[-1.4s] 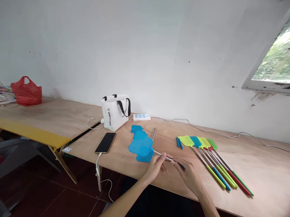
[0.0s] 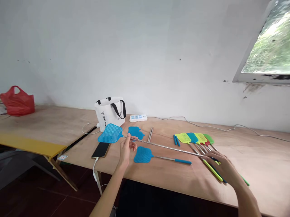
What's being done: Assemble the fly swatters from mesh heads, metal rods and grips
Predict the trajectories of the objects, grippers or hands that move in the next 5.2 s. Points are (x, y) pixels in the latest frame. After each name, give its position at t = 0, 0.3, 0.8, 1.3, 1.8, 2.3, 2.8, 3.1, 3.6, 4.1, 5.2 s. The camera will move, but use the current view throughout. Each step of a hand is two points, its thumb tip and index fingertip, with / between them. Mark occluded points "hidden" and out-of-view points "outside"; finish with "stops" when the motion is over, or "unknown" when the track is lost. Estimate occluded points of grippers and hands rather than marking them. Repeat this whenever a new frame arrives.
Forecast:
blue telescopic fly swatter: (162, 146) (164, 147) (162, 150) (160, 158) (158, 156) (151, 147) (149, 145) (151, 146) (152, 147) (157, 152) (147, 154)
left hand: (131, 133)/(137, 140) (131, 134)/(138, 140) (145, 141)/(154, 147) (161, 153)/(168, 157) (158, 152)/(165, 159) (117, 134)/(123, 142) (105, 131)/(111, 138) (109, 132)/(114, 138) (121, 136)/(130, 138) (147, 143)/(155, 145) (134, 139)/(138, 147)
right hand: (204, 157)/(202, 158) (206, 158)/(205, 158) (189, 157)/(187, 157) (168, 159)/(164, 160) (165, 161)/(162, 162) (191, 157)/(189, 159) (203, 158)/(202, 157) (204, 159)/(203, 157) (194, 158)/(193, 158) (176, 161)/(176, 163) (165, 165)/(162, 169)

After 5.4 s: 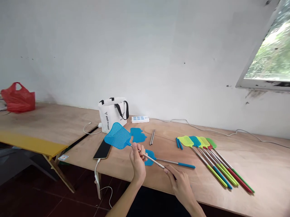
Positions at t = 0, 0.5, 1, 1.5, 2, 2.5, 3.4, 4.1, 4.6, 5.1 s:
blue telescopic fly swatter: (149, 157) (151, 160) (149, 152) (151, 157) (162, 155) (163, 157) (167, 159) (166, 170) (167, 169) (164, 161)
left hand: (135, 142)/(139, 153) (135, 144)/(139, 155) (129, 137)/(133, 143) (141, 147)/(145, 157) (164, 155)/(169, 160) (167, 156)/(171, 158) (167, 155)/(173, 160) (175, 169)/(174, 180) (168, 171)/(168, 168) (156, 162)/(163, 160)
right hand: (166, 169)/(163, 175) (167, 169)/(165, 175) (176, 165)/(177, 171) (168, 168)/(167, 174) (173, 165)/(168, 166) (175, 166)/(170, 162) (177, 165)/(171, 164) (175, 169)/(173, 172) (175, 169)/(173, 168) (175, 162)/(171, 158)

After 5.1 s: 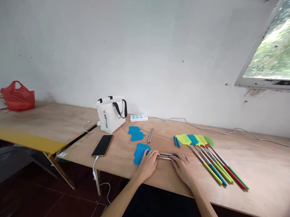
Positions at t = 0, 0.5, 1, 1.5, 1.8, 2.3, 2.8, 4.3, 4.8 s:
left hand: (153, 160)/(161, 158) (162, 162)/(161, 165) (163, 164)/(160, 168) stops
right hand: (173, 160)/(169, 156) (171, 161)/(169, 160) (167, 164)/(168, 168) stops

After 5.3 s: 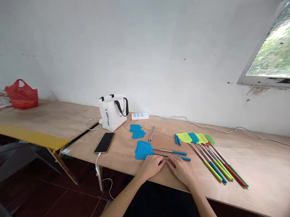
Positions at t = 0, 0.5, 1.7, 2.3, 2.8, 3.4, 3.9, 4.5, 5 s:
blue telescopic fly swatter: (163, 155) (163, 155) (162, 156) (164, 157) (193, 150) (199, 152) (197, 152) stops
blue telescopic fly swatter: (162, 150) (162, 150) (162, 152) (163, 154) (193, 147) (202, 151) (201, 151) stops
blue handle grip: (176, 139) (176, 139) (176, 139) (176, 139) (176, 139) (176, 139) (176, 139) (170, 136) (169, 137)
blue handle grip: (179, 140) (179, 140) (179, 140) (179, 140) (179, 140) (179, 140) (179, 140) (172, 137) (171, 137)
left hand: (164, 161)/(161, 166) (164, 161)/(161, 166) (164, 161)/(161, 165) (164, 161)/(162, 165) (164, 161)/(161, 167) (169, 161)/(166, 164) (181, 148)/(182, 146) (178, 148)/(178, 143) (179, 148)/(178, 144)
right hand: (167, 160)/(169, 165) (167, 161)/(169, 165) (170, 159)/(166, 154) (171, 159)/(167, 159) (194, 153)/(193, 153) (203, 156)/(201, 156) (200, 156)/(198, 156) (197, 156)/(193, 149) (198, 157)/(199, 150)

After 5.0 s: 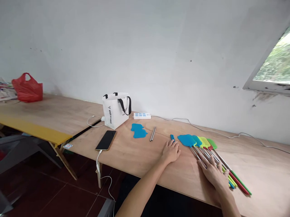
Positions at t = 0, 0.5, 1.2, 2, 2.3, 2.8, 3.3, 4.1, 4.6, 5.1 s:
blue telescopic fly swatter: (196, 156) (200, 155) (206, 155) (201, 155) (204, 158) stops
blue telescopic fly swatter: (201, 156) (203, 155) (207, 154) (205, 155) (207, 158) stops
pair of metal rods: (153, 134) (153, 134) (153, 134) (153, 134) (153, 134) (153, 134) (154, 132) (158, 138) (166, 152) (162, 158)
left hand: (180, 151)/(180, 146) (180, 150)/(180, 147) (180, 150)/(180, 147) (179, 150)/(179, 147) (179, 150)/(179, 148) (177, 149)/(179, 145) (159, 139)/(163, 136) (159, 146)/(162, 146) (168, 165)/(173, 159) (145, 138)/(149, 135)
right hand: (199, 160)/(200, 154) (202, 159)/(210, 150) (207, 157)/(207, 151) (199, 158)/(200, 150) (188, 159)/(189, 153) (184, 162)/(184, 154) unknown

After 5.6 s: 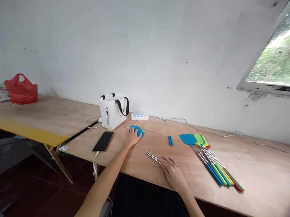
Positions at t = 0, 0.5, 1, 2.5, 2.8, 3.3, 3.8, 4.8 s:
pair of metal rods: (155, 159) (157, 158) (159, 158) (162, 157) (162, 158) (160, 158) stops
blue mesh swatter heads: (137, 132) (133, 145) (125, 149) (130, 149) stops
blue handle grip: (170, 140) (170, 140) (170, 140) (171, 141) (176, 154) (175, 158) (175, 156) (169, 159)
blue handle grip: (172, 140) (172, 140) (172, 140) (174, 141) (179, 152) (178, 154) stops
left hand: (141, 133)/(138, 130) (138, 147)/(134, 140) (127, 153)/(128, 141) (159, 158)/(162, 157) (161, 158)/(159, 157) (161, 158)/(158, 158) (159, 155)/(160, 157) (162, 159)/(164, 159)
right hand: (164, 165)/(156, 158) (170, 166)/(159, 156) (170, 162)/(164, 155) (173, 149)/(169, 145) (180, 161)/(177, 160) (182, 162)/(177, 158) (182, 159)/(177, 157) (178, 162)/(170, 158)

